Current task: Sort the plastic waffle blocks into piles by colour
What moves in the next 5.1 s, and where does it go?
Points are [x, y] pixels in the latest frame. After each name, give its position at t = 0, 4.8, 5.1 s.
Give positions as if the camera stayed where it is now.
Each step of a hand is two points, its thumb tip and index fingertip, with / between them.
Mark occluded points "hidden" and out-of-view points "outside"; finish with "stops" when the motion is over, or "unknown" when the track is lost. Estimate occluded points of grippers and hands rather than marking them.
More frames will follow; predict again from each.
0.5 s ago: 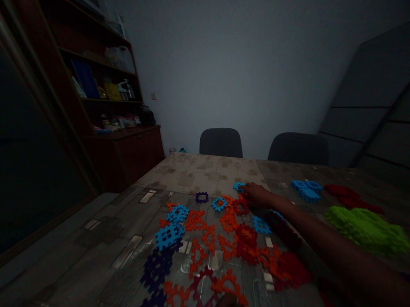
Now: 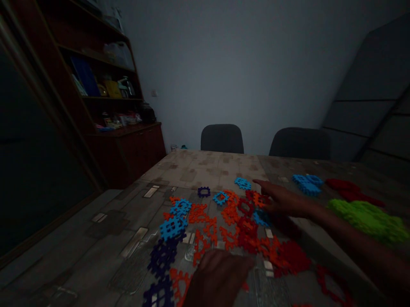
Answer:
orange square frame block: [260, 200] [286, 275] outside
left hand: [257, 301]/[253, 264] outside/[263, 294] outside/[264, 290]
right hand: [262, 206]/[251, 183] [306, 304]/[270, 234] outside/[286, 276]

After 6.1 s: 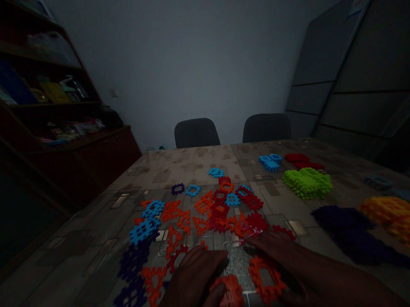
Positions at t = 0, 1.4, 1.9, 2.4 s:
orange square frame block: [266, 278] [261, 265] stops
orange square frame block: [225, 187] [225, 187] [220, 187] [240, 193]
right hand: outside/[249, 245] [249, 214]/[230, 197] [224, 187]/[220, 190] [240, 188]/[231, 190]

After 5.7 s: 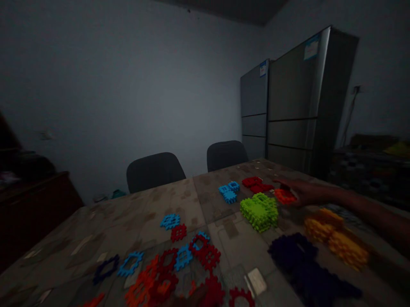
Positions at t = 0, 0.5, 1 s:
stack of solid orange waffle blocks: hidden [219, 232] [249, 202]
right hand: [286, 204]/[269, 183] [272, 194]/[270, 190] [267, 188]/[261, 179]

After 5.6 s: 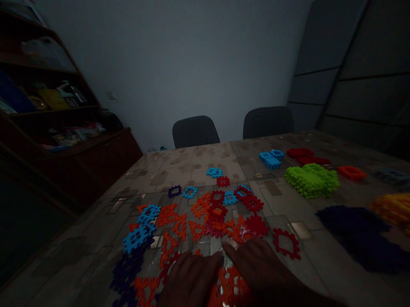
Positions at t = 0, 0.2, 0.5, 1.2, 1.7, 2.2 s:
stack of solid orange waffle blocks: [229, 287] [234, 285] [254, 288] [256, 287] [248, 287] [233, 290]
right hand: [227, 279]/[220, 246] [240, 279]/[225, 240] [264, 280]/[239, 248] [260, 270]/[234, 246] [251, 271]/[230, 250] [248, 268]/[230, 253]

